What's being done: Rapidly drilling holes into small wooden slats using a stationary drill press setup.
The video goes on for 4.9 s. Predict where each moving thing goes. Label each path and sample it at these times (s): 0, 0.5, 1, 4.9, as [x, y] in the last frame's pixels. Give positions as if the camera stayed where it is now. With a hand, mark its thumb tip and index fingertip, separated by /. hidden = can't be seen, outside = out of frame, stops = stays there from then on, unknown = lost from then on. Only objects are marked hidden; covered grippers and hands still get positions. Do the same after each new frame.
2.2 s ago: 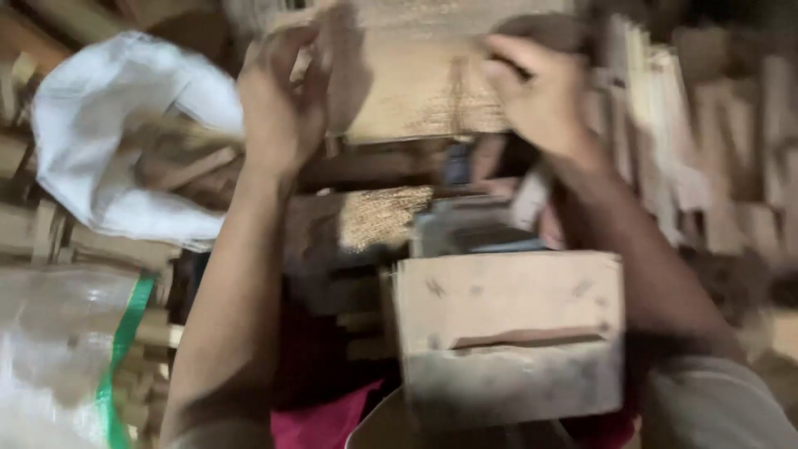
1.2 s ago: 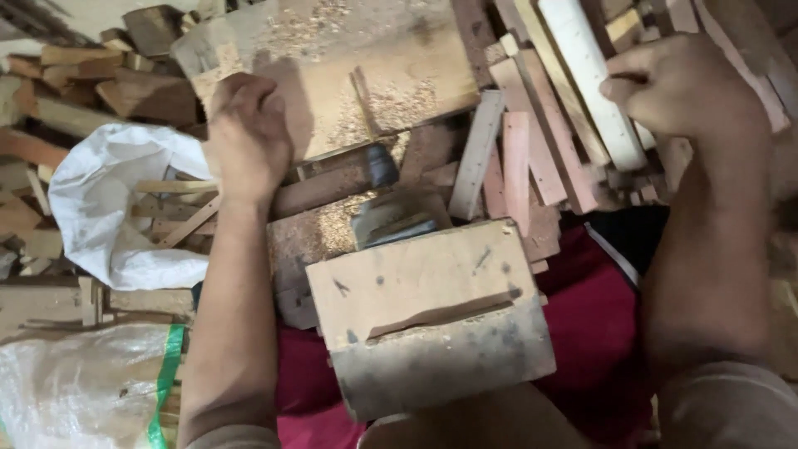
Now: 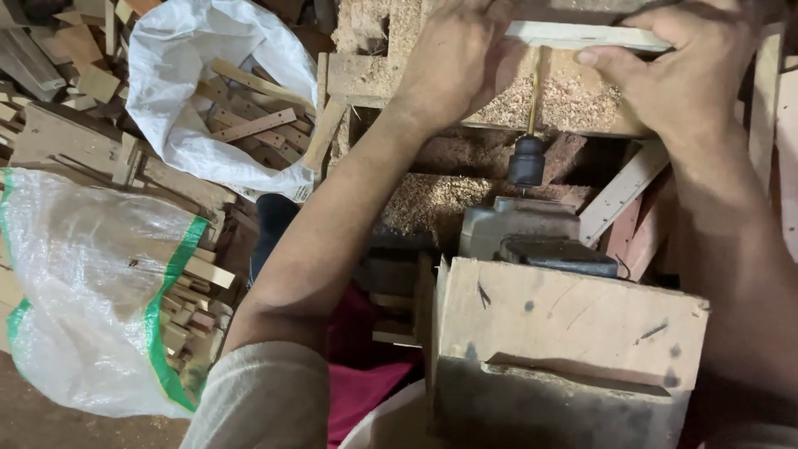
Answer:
pale whitish wooden slat: [567, 35] [567, 34] [568, 37] [272, 123]
left hand: [509, 38]/[505, 45] [497, 52]/[497, 38] [494, 49]/[500, 44] [446, 49]/[452, 13]
right hand: [577, 46]/[617, 24] [569, 45]/[610, 29] [567, 53]/[609, 22] outside

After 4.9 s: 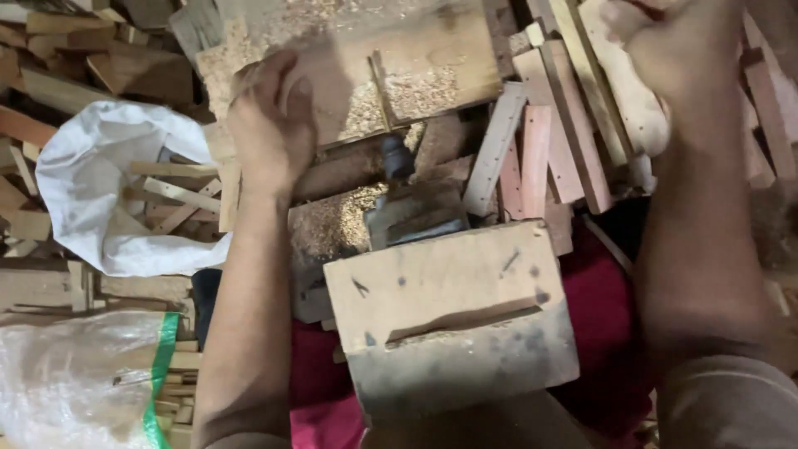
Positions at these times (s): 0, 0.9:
light pink wooden slat: [623, 77] [532, 1]
left hand: [300, 83]/[291, 52] [318, 75]/[300, 41]
right hand: [632, 19]/[636, 29] [550, 43]/[557, 0]

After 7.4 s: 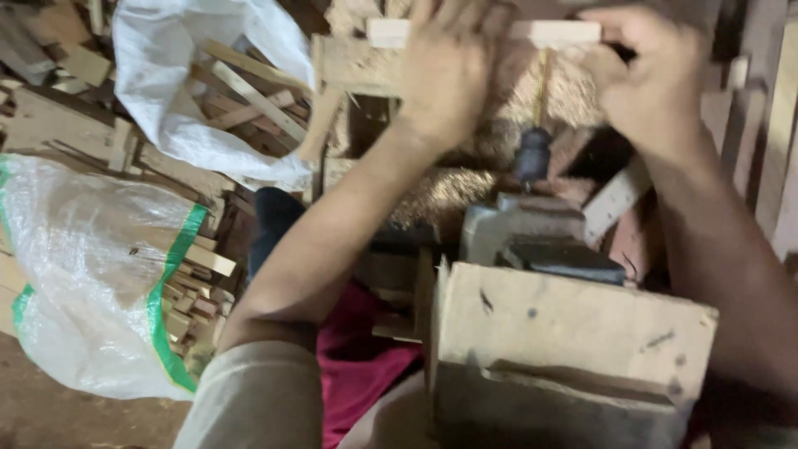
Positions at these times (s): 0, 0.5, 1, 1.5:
light pink wooden slat: [484, 34] [410, 60] [341, 83] [283, 104]

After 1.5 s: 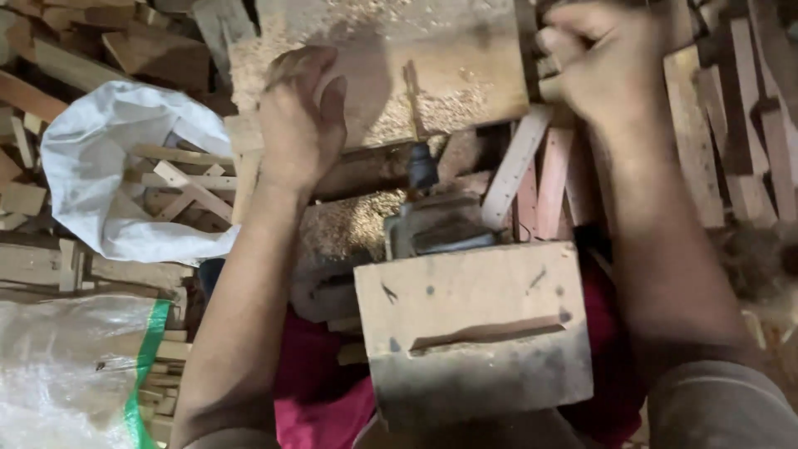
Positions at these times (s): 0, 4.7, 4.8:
left hand: [335, 82]/[334, 55] [380, 91]/[386, 92] [392, 86]/[386, 94]

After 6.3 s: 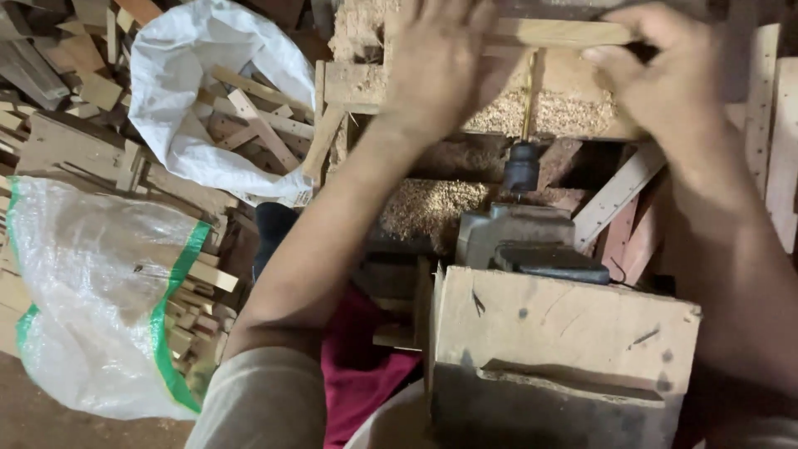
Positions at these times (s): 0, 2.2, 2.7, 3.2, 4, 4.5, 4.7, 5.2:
tan brown wooden slat: [530, 32] [480, 45] [481, 47] [475, 39] [474, 47] [250, 120] [245, 134] [245, 141]
left hand: [523, 50]/outside [481, 72]/[481, 58] [448, 77]/[487, 48] [489, 62]/[487, 51] [516, 49]/[495, 15] [244, 108]/[241, 114] [231, 114]/[226, 120] [342, 47]/[337, 31]

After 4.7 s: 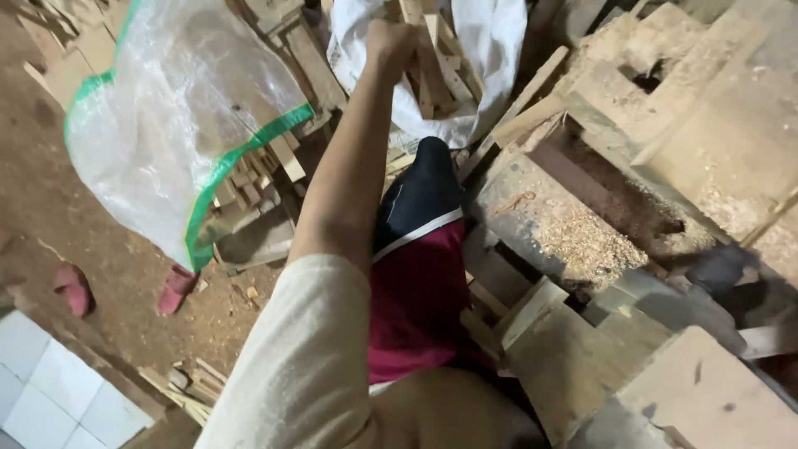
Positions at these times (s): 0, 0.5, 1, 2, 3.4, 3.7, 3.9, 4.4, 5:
peach wooden slat: hidden hidden outside outside outside [796, 187] [793, 184] outside [743, 126]
left hand: [416, 33]/[405, 34] [619, 49]/[615, 31] [708, 121]/[729, 111] [723, 153]/[757, 111] [749, 159]/[741, 161] [683, 161]/[728, 143] [712, 159]/[743, 150] [765, 134]/outside [772, 158]/[794, 106]

